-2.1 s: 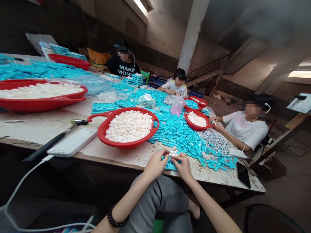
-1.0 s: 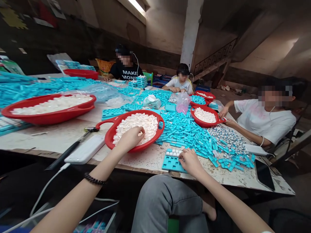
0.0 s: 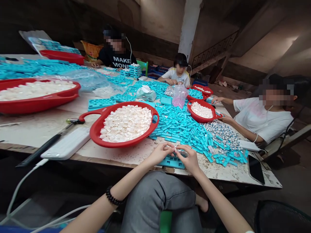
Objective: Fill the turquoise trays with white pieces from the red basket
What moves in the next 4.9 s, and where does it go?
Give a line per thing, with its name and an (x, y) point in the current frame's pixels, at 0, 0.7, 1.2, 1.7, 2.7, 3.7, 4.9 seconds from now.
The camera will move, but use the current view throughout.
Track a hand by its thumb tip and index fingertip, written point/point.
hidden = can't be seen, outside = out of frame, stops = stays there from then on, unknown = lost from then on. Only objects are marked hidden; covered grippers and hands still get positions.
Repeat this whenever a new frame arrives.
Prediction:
turquoise slotted tray: (173, 161) (172, 158) (171, 158) (173, 158) (174, 156) (179, 159) (172, 158)
left hand: (177, 149)/(174, 149) (169, 162)/(176, 153) (174, 166)/(176, 152) (173, 166)/(176, 154) (174, 164)/(176, 151) (174, 165)/(180, 154) (173, 161)/(177, 153)
right hand: (177, 151)/(175, 149) (175, 156)/(172, 153) (177, 156)/(171, 153) (181, 157)/(171, 153) (179, 159)/(171, 154) (186, 155)/(179, 150) (215, 139)/(214, 139)

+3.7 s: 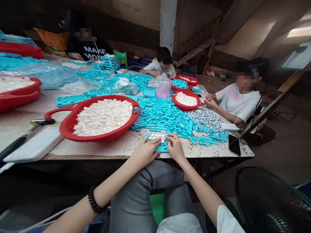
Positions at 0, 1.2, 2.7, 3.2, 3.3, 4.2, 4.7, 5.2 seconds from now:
left hand: (158, 151)/(164, 141) (156, 148)/(161, 140) (141, 137)/(146, 136) (143, 136)/(147, 137) (143, 136)/(148, 138) (146, 138)/(151, 140) (143, 138)/(132, 145) (144, 134)/(138, 142)
right hand: (170, 141)/(163, 138) (199, 125)/(198, 125) (163, 138)/(162, 138) (152, 147)/(148, 147) (151, 146)/(147, 146) (152, 145)/(149, 145) (178, 129)/(181, 138) (196, 136)/(196, 136)

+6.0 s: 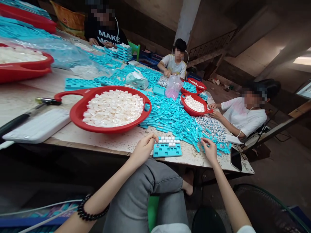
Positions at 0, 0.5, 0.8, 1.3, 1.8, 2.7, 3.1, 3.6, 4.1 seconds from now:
small turquoise piece: (202, 140) (168, 140) (159, 140) (159, 144) hidden hidden hidden hidden hidden
left hand: (156, 139)/(156, 141) (167, 146)/(169, 140) (159, 143)/(161, 138) (159, 144)/(158, 143) (158, 145)/(157, 144) (158, 145)/(159, 146) (158, 149)/(161, 146) (160, 158)/(161, 145) (160, 157)/(162, 144)
right hand: (202, 140)/(201, 139) (170, 139)/(168, 137) (162, 140)/(159, 139) (160, 145)/(157, 143) (159, 146)/(156, 143) (160, 148)/(155, 143) stops

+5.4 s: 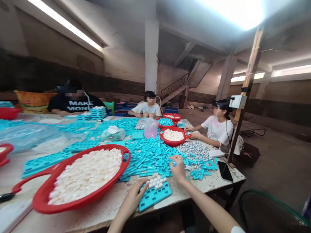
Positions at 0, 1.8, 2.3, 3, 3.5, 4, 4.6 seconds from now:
right hand: (173, 163)/(169, 159) (192, 153)/(190, 151) (188, 159)/(189, 157) (156, 189)/(154, 184) (176, 175)/(174, 173) (196, 166)/(197, 167) (182, 169)/(181, 168)

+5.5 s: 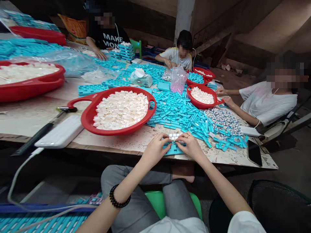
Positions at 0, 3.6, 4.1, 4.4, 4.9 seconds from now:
left hand: (170, 144)/(172, 142) (162, 145)/(161, 144) (163, 201)/(166, 188) (168, 189)/(169, 177) (149, 147)/(152, 144)

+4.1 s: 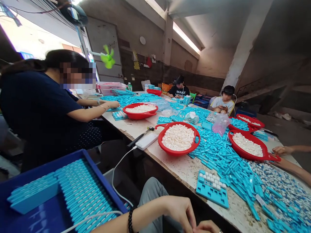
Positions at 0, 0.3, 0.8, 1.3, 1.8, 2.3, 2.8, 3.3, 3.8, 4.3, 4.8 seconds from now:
left hand: outside (200, 232)/(201, 222) (188, 175)/(191, 174) (191, 175)/(193, 175) (207, 182)/(209, 182) (206, 182)/(208, 183) (206, 182)/(209, 182) (205, 183)/(208, 184) (203, 186)/(208, 187) (204, 183)/(208, 184) (206, 180)/(205, 184)

